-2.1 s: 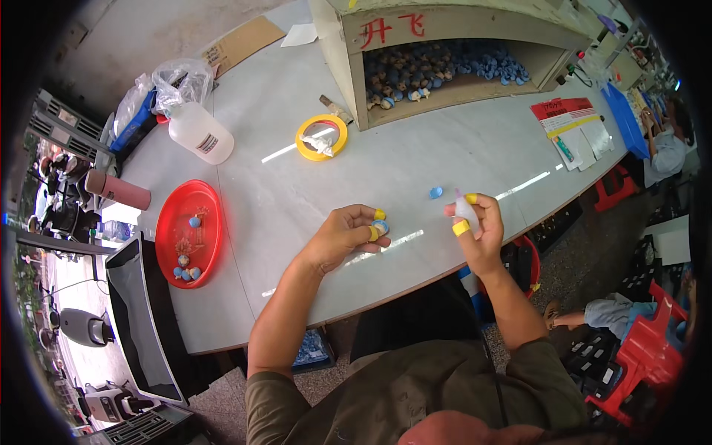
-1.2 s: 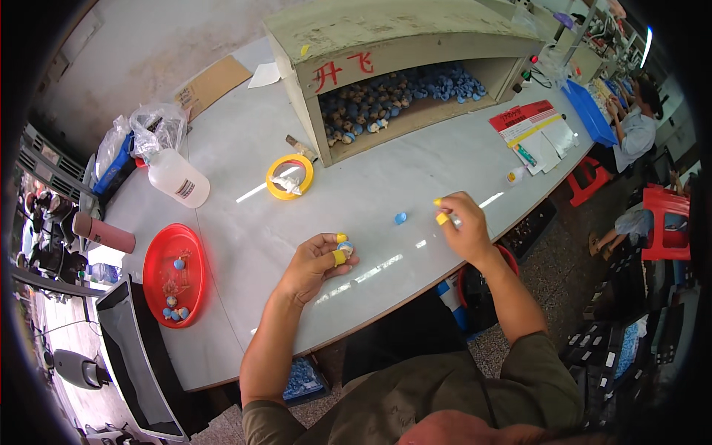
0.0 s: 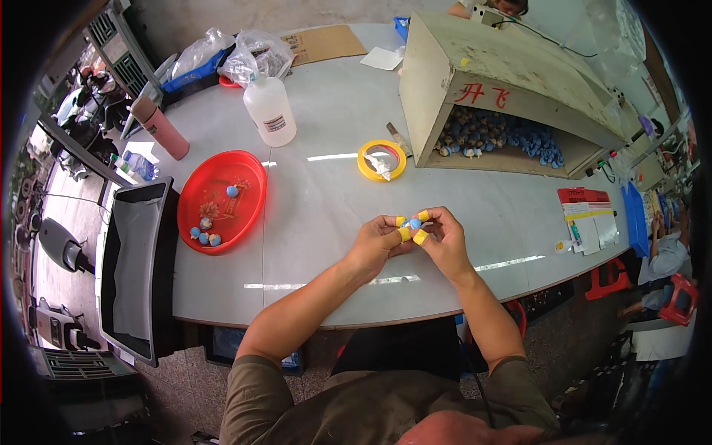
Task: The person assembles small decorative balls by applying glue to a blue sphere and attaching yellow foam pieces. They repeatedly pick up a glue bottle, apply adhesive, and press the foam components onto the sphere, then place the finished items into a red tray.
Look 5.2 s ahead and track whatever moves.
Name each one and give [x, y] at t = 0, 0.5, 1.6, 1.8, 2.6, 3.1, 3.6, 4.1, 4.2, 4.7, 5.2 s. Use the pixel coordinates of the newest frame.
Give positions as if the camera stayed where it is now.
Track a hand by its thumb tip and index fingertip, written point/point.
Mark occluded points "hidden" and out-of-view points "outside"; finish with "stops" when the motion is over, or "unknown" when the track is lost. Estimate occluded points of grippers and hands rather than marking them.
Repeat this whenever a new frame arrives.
left hand: [408, 229]/[405, 223] [405, 228]/[412, 222] [407, 230]/[413, 221] [409, 229]/[413, 221] [411, 224]/[412, 218] [416, 217]/[416, 224] [417, 219]/[418, 226] [418, 221]/[419, 226] [418, 221]/[418, 227] [417, 222]/[419, 227] [410, 214]/[407, 211]
right hand: [414, 232]/[418, 219] [423, 229]/[425, 216] [423, 234]/[426, 223] [423, 233]/[425, 223] [426, 226]/[422, 225] [426, 215]/[428, 228] [428, 218]/[428, 230] [429, 221]/[430, 232] [428, 220]/[428, 232] [428, 220]/[429, 232] [430, 219]/[424, 220]

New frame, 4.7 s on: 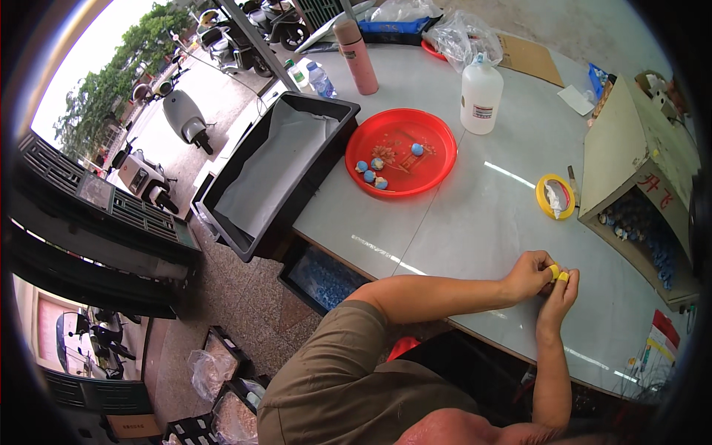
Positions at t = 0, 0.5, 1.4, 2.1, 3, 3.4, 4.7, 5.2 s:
left hand: [557, 268]/[555, 273] [557, 258]/[554, 254] [546, 270]/[547, 264] [542, 273]/[544, 265] [541, 276]/[542, 268] [541, 273]/[544, 265] [544, 256]/[547, 254] [552, 266]/[547, 260]
right hand: [566, 271]/[560, 282] [567, 271]/[563, 269] [558, 274]/[555, 266] [553, 280]/[552, 272] [550, 281]/[550, 273] [553, 276]/[550, 269] stops

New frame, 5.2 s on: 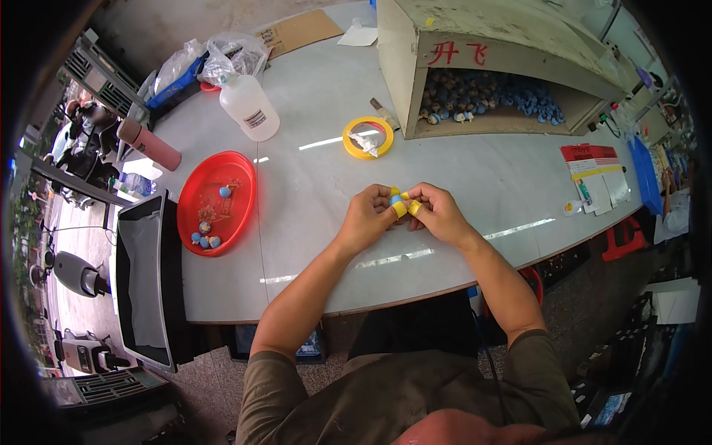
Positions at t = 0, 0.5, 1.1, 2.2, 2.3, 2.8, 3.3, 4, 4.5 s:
small white glue bottle: [573, 207] [573, 207] [573, 207] [573, 207] [573, 207] [570, 206] [496, 195] [456, 236] [454, 243]
blue and white toy ball: [396, 201] [231, 201] [217, 227] stops
small blue cap piece: [396, 200] [231, 201] [216, 227] stops
blue and white toy ball: hidden hidden hidden [403, 201] [406, 204] [414, 220] [415, 225] [416, 228] [421, 236]
left hand: [404, 200]/[399, 197] [237, 204]/[222, 194] [410, 202]/[401, 176] [406, 203]/[407, 196] [408, 208]/[409, 200] [416, 221]/[416, 213] [418, 225]/[418, 215] [418, 230]/[421, 221] [420, 234]/[422, 229]
right hand: [408, 204]/[403, 201] [409, 205]/[405, 202] [446, 162]/[442, 148] [462, 221]/[482, 198] [521, 219]/[552, 207] [563, 209]/[573, 212] [492, 201]/[493, 186] [442, 240]/[448, 222] [441, 242]/[449, 231]

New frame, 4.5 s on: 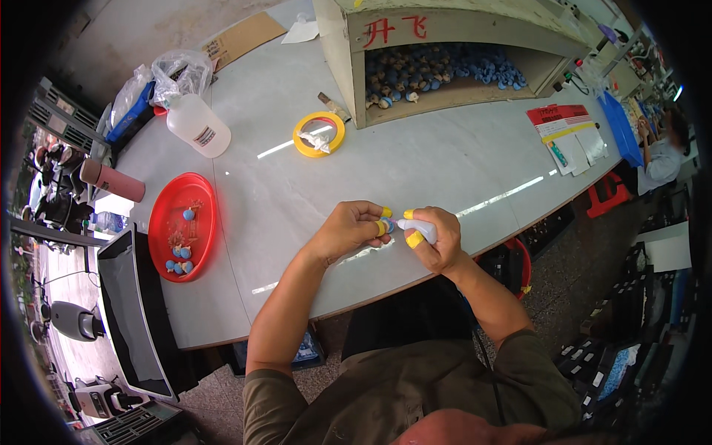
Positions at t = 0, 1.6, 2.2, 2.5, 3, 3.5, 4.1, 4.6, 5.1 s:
small white glue bottle: [421, 229] [411, 236] [412, 235] [433, 223] [544, 176] [555, 176] stops
blue and white toy ball: [387, 226] [383, 220] [382, 220] [382, 218] [381, 210] [380, 209] [379, 216] [365, 193] [358, 190]
small blue cap piece: hidden hidden hidden hidden hidden hidden hidden [409, 141] [361, 185]
left hand: [385, 224]/[388, 218] [382, 218]/[384, 212] [383, 219]/[384, 212] [380, 215]/[383, 209] [377, 210]/[382, 201] [375, 212]/[380, 200] [375, 219]/[379, 207] [365, 194]/[361, 185] [357, 191]/[358, 183]
right hand: [407, 230]/[414, 217] [400, 235]/[408, 222] [400, 234]/[409, 221] [421, 226]/[431, 208] [537, 175]/[542, 174] [550, 188]/[565, 185] [485, 83]/[491, 75] [412, 143]/[411, 133] [368, 192]/[367, 175]

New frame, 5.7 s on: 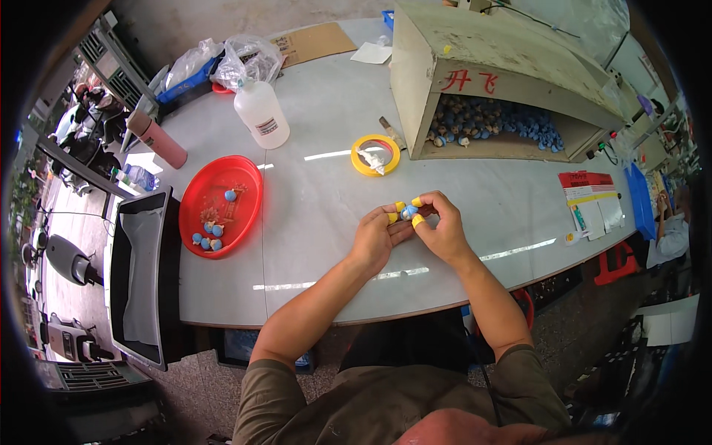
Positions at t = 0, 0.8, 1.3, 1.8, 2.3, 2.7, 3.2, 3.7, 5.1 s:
left hand: [392, 212]/[401, 207] [409, 217]/[417, 212] [407, 219]/[413, 210] [408, 218]/[412, 209] [408, 215]/[409, 206] [408, 217]/[410, 205] [411, 218]/[410, 206] [409, 216]/[410, 207] [410, 211]/[414, 215]
right hand: [416, 217]/[419, 203] [425, 218]/[425, 204] [425, 219]/[427, 205] [426, 219]/[426, 206] [425, 214]/[426, 203] [425, 215]/[426, 204] [426, 215]/[426, 207] [425, 216]/[426, 209] [418, 209]/[426, 223]

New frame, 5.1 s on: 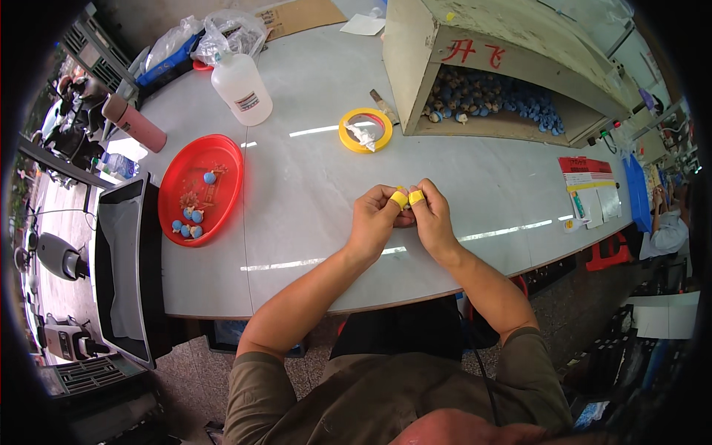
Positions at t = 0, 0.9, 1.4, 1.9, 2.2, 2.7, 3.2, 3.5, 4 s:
left hand: [402, 192]/[406, 195] [404, 194]/[408, 196] [405, 195]/[409, 196] [404, 195]/[409, 197] [405, 194]/[408, 194] [391, 186]/[393, 186] [392, 199]/[394, 193] stops
right hand: [410, 189]/[419, 204] [414, 187]/[418, 202] [416, 188]/[418, 202] [416, 187]/[419, 202] [417, 184]/[418, 198] [412, 194]/[408, 186] [406, 201]/[401, 194] stops

